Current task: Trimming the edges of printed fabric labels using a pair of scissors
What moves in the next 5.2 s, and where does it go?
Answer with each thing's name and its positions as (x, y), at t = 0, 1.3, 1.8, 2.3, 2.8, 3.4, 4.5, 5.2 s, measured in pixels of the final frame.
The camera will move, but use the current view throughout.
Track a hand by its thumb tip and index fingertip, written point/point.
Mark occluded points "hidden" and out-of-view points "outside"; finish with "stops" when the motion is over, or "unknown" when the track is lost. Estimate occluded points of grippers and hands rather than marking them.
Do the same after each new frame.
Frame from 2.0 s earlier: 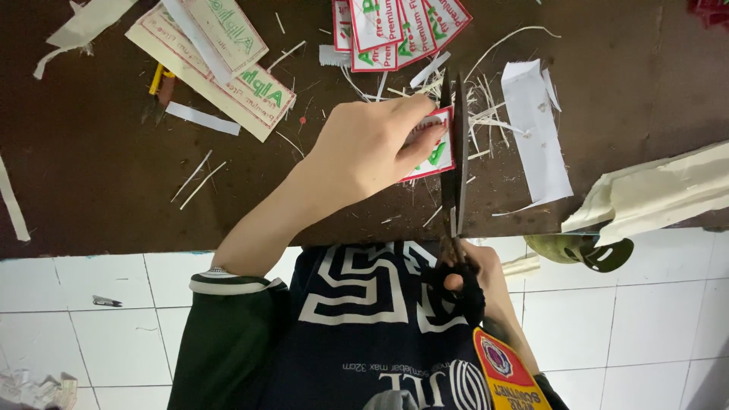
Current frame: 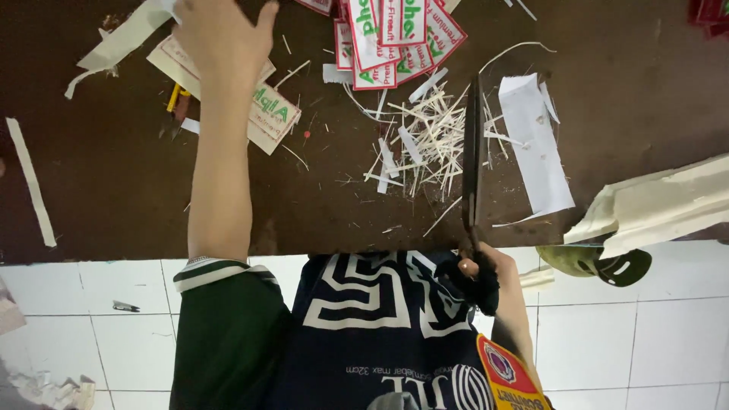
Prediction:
large black-handled scissors: (472, 214) (470, 234) (465, 233) (463, 233) (459, 230) (457, 236) (455, 231) (459, 221)
white fabric Alpha label: (257, 66) (397, 123) (402, 152) (402, 154) (396, 154) (396, 176) (402, 172) (403, 188)
white fabric Alpha label: hidden (535, 59) (527, 115) (517, 120) (501, 121) (494, 146) (458, 118) (437, 143)
left hand: (271, 2)/outside (413, 97)/(420, 98) (420, 136)/(411, 143) (420, 137)/(406, 147) (413, 136)/(389, 143) (422, 152)/(409, 164) (432, 152)/(419, 162) (427, 170)/(423, 177)
right hand: (463, 262)/(467, 276) (487, 314)/(446, 284) (481, 314)/(449, 286) (476, 312)/(463, 291) (476, 308)/(465, 292) (467, 325)/(446, 280) (444, 296)/(449, 294) (450, 282)/(454, 285)

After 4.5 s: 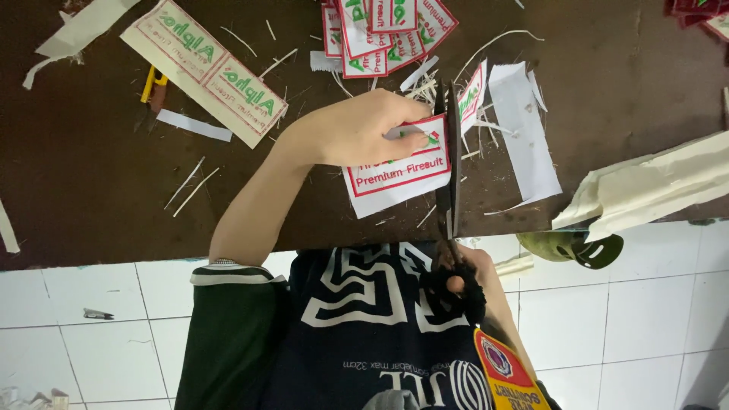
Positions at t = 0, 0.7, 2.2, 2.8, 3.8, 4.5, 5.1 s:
white fabric Alpha label: (396, 161) (397, 177) (404, 124) (402, 126) (401, 127) (398, 129) (404, 148)
white fabric Alpha label: (472, 97) (443, 125) stops
left hand: (428, 139)/(413, 149) (420, 158)/(416, 166) (411, 119)/(411, 125) (408, 123)/(423, 106) (405, 123)/(412, 119) (411, 121)/(405, 126) (419, 138)/(404, 149)
right hand: (440, 284)/(443, 282) (445, 270)/(447, 273) (466, 295)/(440, 277) (466, 298)/(445, 280) (466, 295)/(449, 279) (452, 289)/(445, 283) (454, 291)/(445, 279)

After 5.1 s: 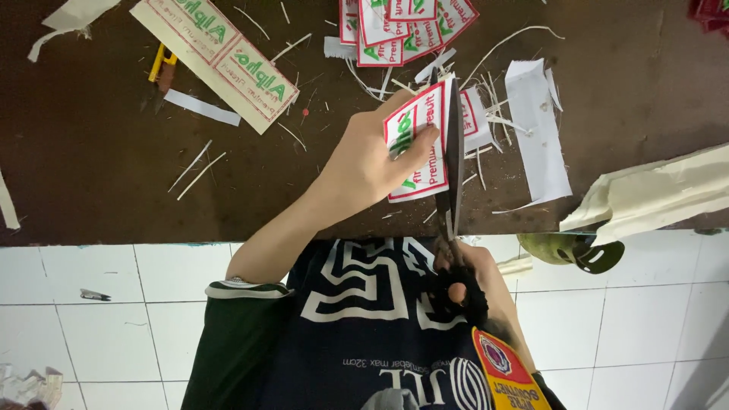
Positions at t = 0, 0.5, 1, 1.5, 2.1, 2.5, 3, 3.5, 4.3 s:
large black-handled scissors: (449, 218) (448, 215) (461, 216) stops
white fabric Alpha label: (418, 142) (414, 144) (405, 129) (406, 135) (410, 137) (404, 135) (399, 138) (397, 139) (397, 147)
left hand: (434, 132)/(418, 143) (431, 141)/(429, 127) (417, 131)/(419, 123) (418, 141)/(420, 132) (418, 141)/(421, 127) (422, 140)/(423, 121) (418, 145)/(417, 122) (415, 148)/(417, 125) (407, 152)/(409, 136)
right hand: (460, 289)/(449, 277) (433, 281)/(452, 275) (467, 301)/(446, 272) (445, 294)/(462, 260) (442, 290)/(468, 250) (430, 282)/(467, 255) (429, 287)/(465, 247) (433, 282)/(464, 254) (426, 287)/(462, 250)

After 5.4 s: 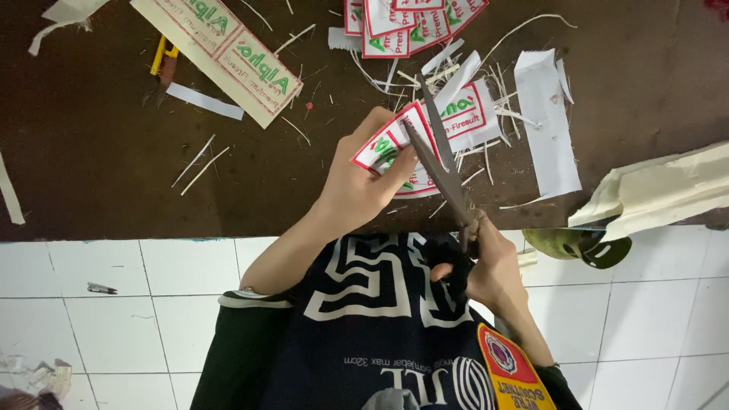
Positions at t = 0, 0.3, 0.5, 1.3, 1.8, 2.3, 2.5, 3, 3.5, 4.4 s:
white fabric Alpha label: (401, 150) (399, 150) (399, 148) (402, 149) (401, 150) (408, 156) (414, 162) (411, 166) (396, 121) (405, 130)
left hand: (412, 156)/(413, 141) (415, 157)/(412, 141) (415, 154)/(412, 137) (414, 156)/(416, 139) (414, 152)/(418, 139) (415, 151)/(425, 147) (427, 156)/(442, 146) (417, 155)/(432, 148) (422, 132)/(416, 105) (448, 158)/(431, 162)
right hand: (420, 279)/(464, 243) (425, 269)/(464, 249) (443, 273)/(468, 244) (422, 285)/(462, 244) (430, 272)/(469, 253) (431, 282)/(456, 236) (430, 279)/(457, 238) (430, 265)/(457, 244) (470, 299)/(446, 261) (473, 295)/(447, 257)

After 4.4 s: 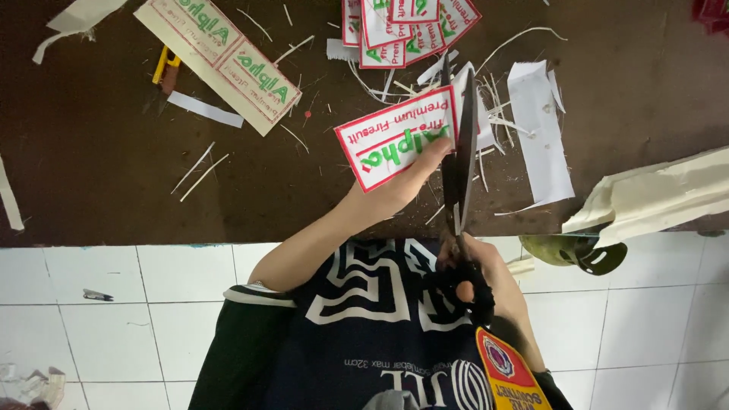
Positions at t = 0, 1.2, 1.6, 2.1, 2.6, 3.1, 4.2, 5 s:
large black-handled scissors: (457, 213) (454, 212) (452, 212) (455, 212) (455, 212) (473, 200) (484, 196) (462, 208)
white fabric Alpha label: (401, 138) (396, 146) (396, 146) (407, 167) (407, 170) (419, 54) (407, 10) (407, 10)
white fabric Alpha label: (483, 125) (483, 125) (483, 125) (483, 125) (483, 125) (483, 125) (458, 124) (443, 55)
left hand: (442, 166)/(427, 170) (434, 157)/(439, 133) (450, 176)/(447, 151) (442, 180)/(457, 161) (457, 192)/(462, 160) (450, 101)/(442, 82) (452, 119)/(438, 125) (457, 92)/(445, 110)
right hand: (468, 300)/(444, 263) (460, 291)/(448, 272) (447, 283)/(449, 273) (460, 288)/(449, 269) (446, 277)/(447, 272) (460, 261)/(459, 269) (468, 257)/(469, 264) (474, 291)/(441, 261)

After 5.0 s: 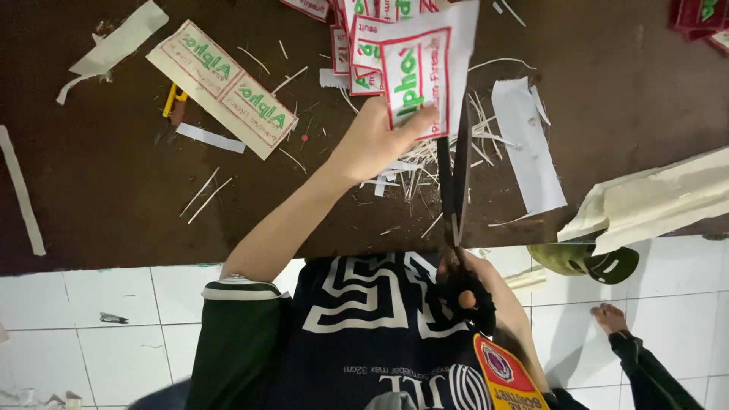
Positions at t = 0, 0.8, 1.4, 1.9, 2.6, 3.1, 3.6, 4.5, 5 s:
white fabric Alpha label: (421, 80) (428, 104) (420, 106) (412, 105) (408, 118) (416, 138) (415, 137) (406, 145) (415, 171)
left hand: (437, 112)/(429, 128) (442, 132)/(430, 152) (437, 131)/(431, 146) (431, 132)/(431, 139) (424, 114)/(424, 115) (432, 136)/(433, 129) (430, 140)/(431, 133) (423, 104)/(430, 109) (438, 132)/(438, 134)
right hand: (468, 301)/(439, 272) (458, 295)/(445, 269) (455, 291)/(446, 276) (445, 283)/(448, 278) (444, 293)/(445, 280) (449, 298)/(438, 275) (445, 292)/(443, 275) (443, 283)/(455, 278) (443, 287)/(443, 274)

